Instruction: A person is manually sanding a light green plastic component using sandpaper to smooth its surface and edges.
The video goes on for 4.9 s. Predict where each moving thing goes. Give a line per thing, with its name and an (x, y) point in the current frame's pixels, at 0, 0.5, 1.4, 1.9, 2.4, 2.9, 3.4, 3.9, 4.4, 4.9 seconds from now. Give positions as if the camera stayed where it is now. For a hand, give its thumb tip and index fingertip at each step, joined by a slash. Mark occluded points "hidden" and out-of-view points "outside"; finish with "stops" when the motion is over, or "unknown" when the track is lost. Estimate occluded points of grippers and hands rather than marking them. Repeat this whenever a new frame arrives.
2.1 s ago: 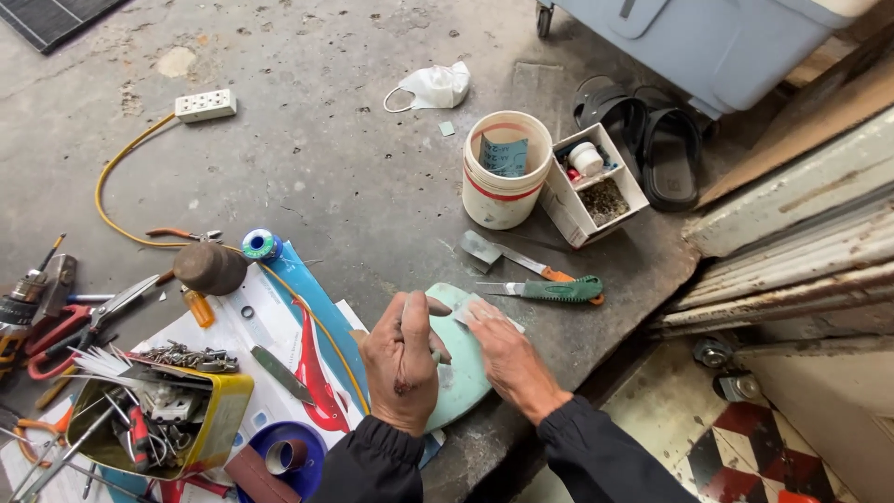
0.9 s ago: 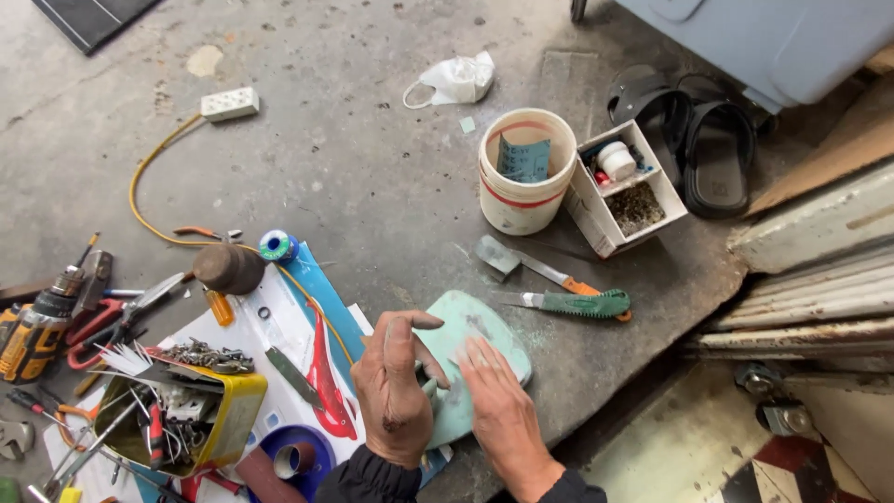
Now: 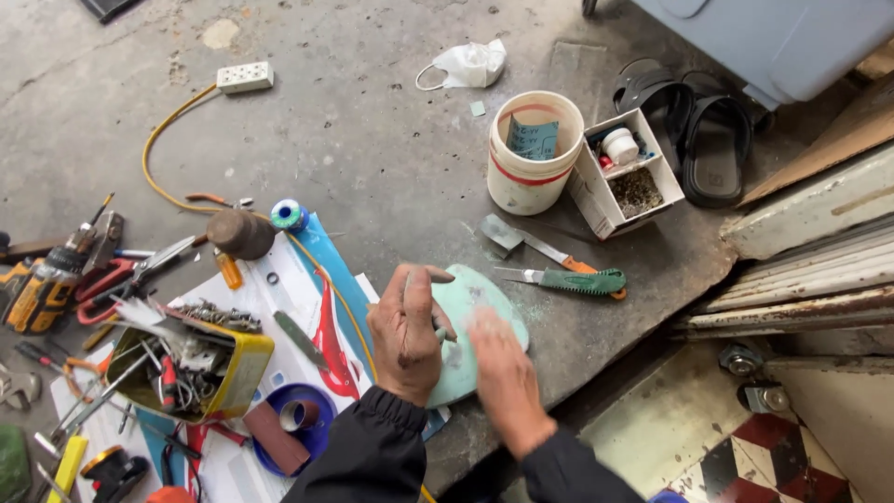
light grey sandpaper piece: (487, 323) (502, 340) (498, 333) (478, 301) (538, 292) (552, 315) stops
green-handled utility knife: (568, 281) (568, 281) (568, 281) (568, 281) (568, 281) (546, 275) (527, 364) (506, 357) (512, 349) (504, 351)
light green plastic component: (458, 335) (441, 351) (432, 355) (449, 347) (461, 344) (452, 336) (448, 356) (448, 366) stops
right hand: (482, 353)/(472, 321) (497, 372)/(480, 330) (486, 364)/(474, 327) (468, 332)/(454, 300) (553, 336)/(530, 292) (574, 288)/(569, 272) (527, 394)/(535, 360) (508, 380)/(513, 350) (511, 367)/(514, 339) (505, 372)/(509, 343)

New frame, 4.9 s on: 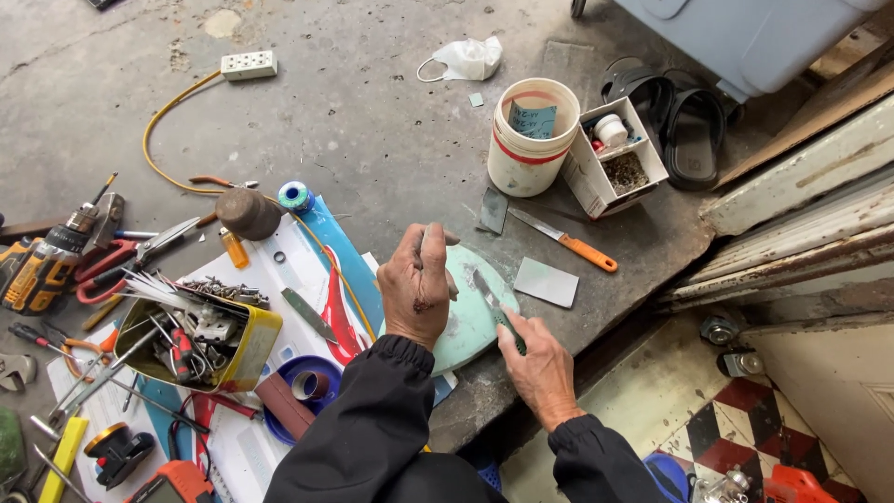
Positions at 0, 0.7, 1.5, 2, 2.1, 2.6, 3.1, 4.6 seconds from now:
green-handled utility knife: (501, 316) (495, 317) (489, 323) (494, 314) (496, 319) (487, 306) (482, 310) (493, 312)
right hand: (504, 333)/(506, 308) (500, 332)/(499, 307) (496, 335)/(492, 310) (500, 326)/(495, 302) (498, 325)/(492, 299) (491, 314)/(485, 287) (488, 323)/(484, 296) (498, 322)/(500, 297)

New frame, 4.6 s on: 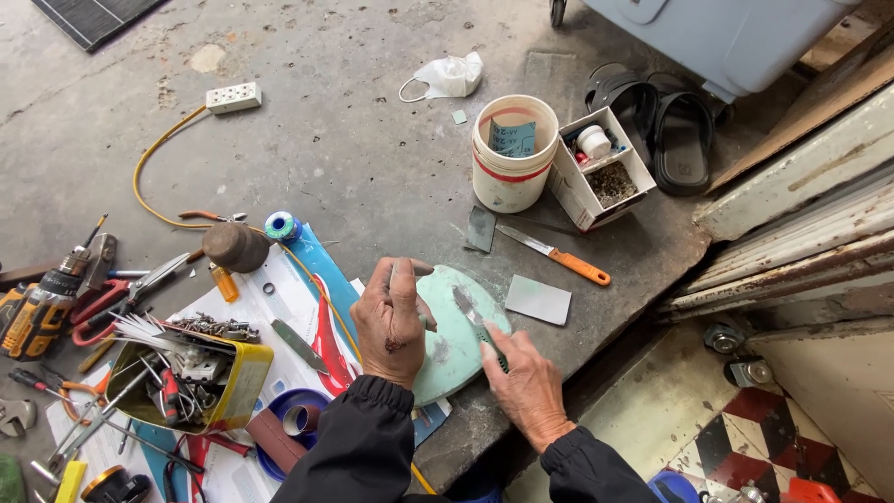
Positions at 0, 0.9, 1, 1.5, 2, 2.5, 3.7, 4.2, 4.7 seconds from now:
green-handled utility knife: (485, 337) (492, 335) (482, 343) (482, 348) (491, 354) (494, 356) (499, 351) (545, 253) (564, 267)
light green plastic component: (446, 333) (445, 334) (446, 334) (446, 333) (444, 334) (443, 333) (446, 333) (437, 327) (434, 318)
right hand: (490, 348)/(491, 321) (495, 350)/(497, 326) (491, 356)/(487, 330) (486, 365)/(488, 339) (498, 370)/(499, 341) (499, 379)/(502, 347) (505, 371)/(505, 339) (553, 276)/(566, 243) (527, 311)/(544, 284)

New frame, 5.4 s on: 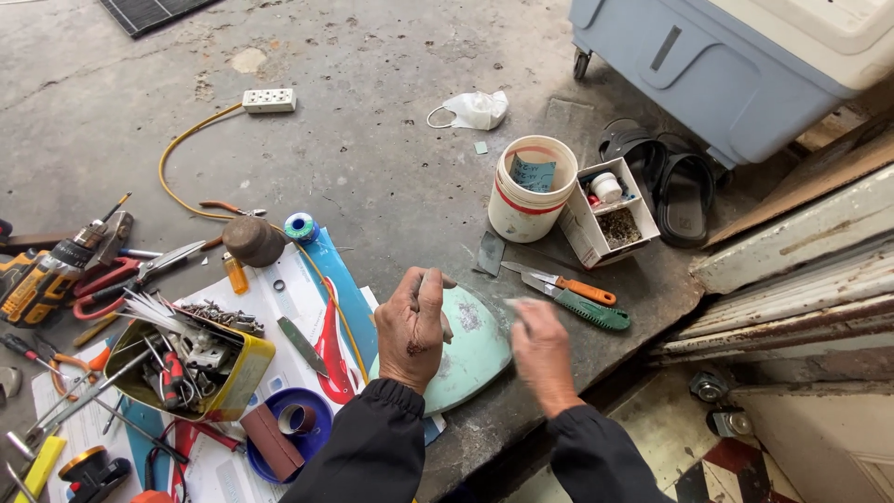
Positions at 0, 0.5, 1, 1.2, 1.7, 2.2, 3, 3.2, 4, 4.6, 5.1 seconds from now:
light grey sandpaper piece: (520, 305) (502, 336) (505, 353) (500, 330) (512, 346) (510, 332) (501, 318) (483, 302) (466, 297) (465, 295) (452, 308)
light green plastic component: (453, 348) (447, 347) (448, 348) (448, 351) (448, 346) (451, 344) (451, 341) (450, 337) (456, 325) (462, 326) (466, 316)
left hand: (436, 278)/(451, 289) (441, 284)/(454, 293) (437, 288)/(451, 297) (438, 291)/(452, 299) (429, 279)/(451, 296) (437, 287)/(451, 296) (431, 293)/(449, 299) (429, 290)/(449, 295) (427, 291)/(449, 290) (429, 295)/(454, 291) (420, 294)/(446, 292)
right hand: (524, 325)/(509, 302) (477, 356)/(469, 324) (479, 375)/(472, 337) (477, 350)/(474, 316) (494, 364)/(480, 329) (487, 352)/(479, 318) (482, 340)/(469, 311) (459, 320)/(452, 297) (443, 322)/(441, 290) (438, 316)/(435, 289) (426, 339)/(417, 313)

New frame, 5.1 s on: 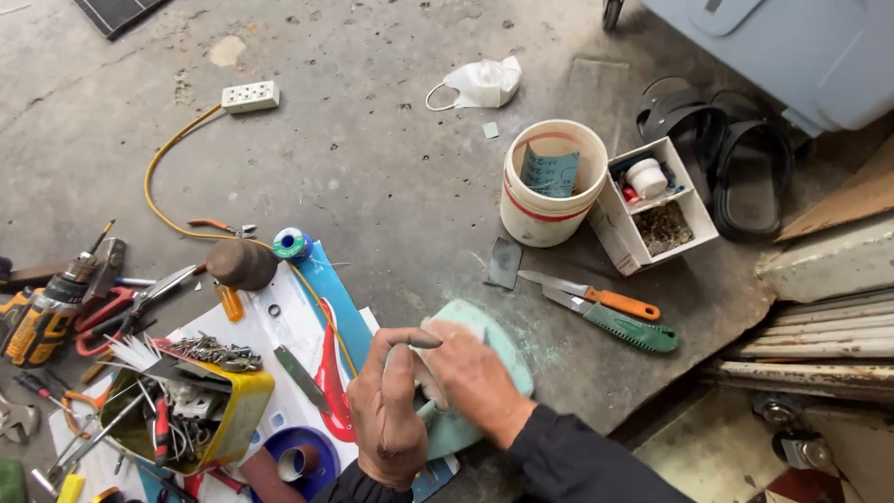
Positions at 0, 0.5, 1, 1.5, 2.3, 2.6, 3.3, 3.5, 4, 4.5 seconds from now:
light grey sandpaper piece: (458, 335) (476, 339) (478, 326) (490, 352) (524, 345) (535, 375) (530, 388) (527, 368) (521, 400) (521, 385)
light green plastic component: (458, 377) (457, 378) (452, 387) (440, 385) (449, 388) (450, 398) (421, 410) (425, 414) (421, 417) (424, 430)
left hand: (399, 355)/(435, 342) (401, 359)/(437, 344) (407, 361)/(440, 351) (407, 358)/(437, 351) (401, 351)/(435, 343) (411, 342)/(441, 341) (419, 327)/(436, 334) (422, 341)/(441, 344) (419, 333)/(435, 336) (428, 335)/(439, 336)
right hand: (430, 371)/(418, 343) (430, 376)/(440, 343) (448, 354)/(445, 315) (454, 379)/(449, 351) (525, 375)/(522, 338) (547, 382)/(536, 349) (533, 428)/(502, 375) (522, 398)/(502, 354) (517, 433)/(491, 382) (513, 414)/(495, 367)

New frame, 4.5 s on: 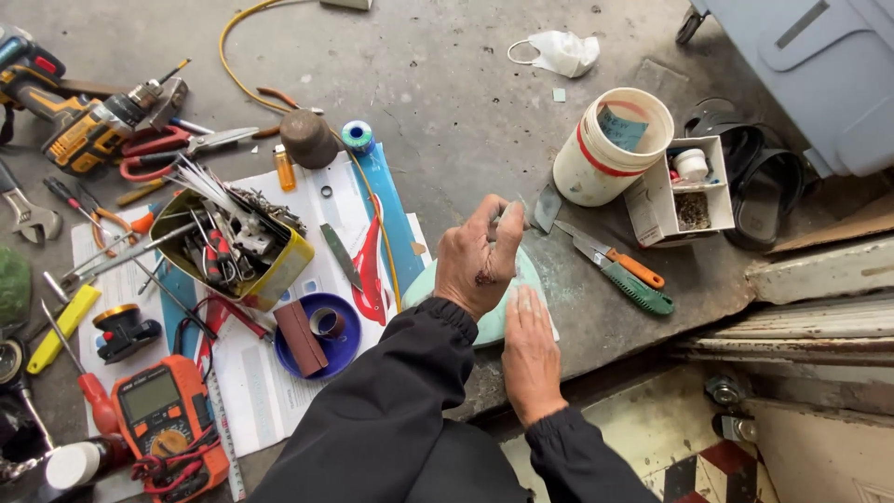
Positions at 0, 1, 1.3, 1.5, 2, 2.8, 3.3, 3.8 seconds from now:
light grey sandpaper piece: (534, 313) (544, 294) (550, 302) (526, 329) (532, 292) (526, 308) (534, 288) (520, 317)
right hand: (519, 337)/(515, 293) (537, 320)/(526, 272) (538, 334)/(529, 284) (522, 358)/(499, 309) (507, 311)/(507, 278) (515, 337)/(501, 292) (521, 311)/(510, 284) (503, 346)/(494, 303)

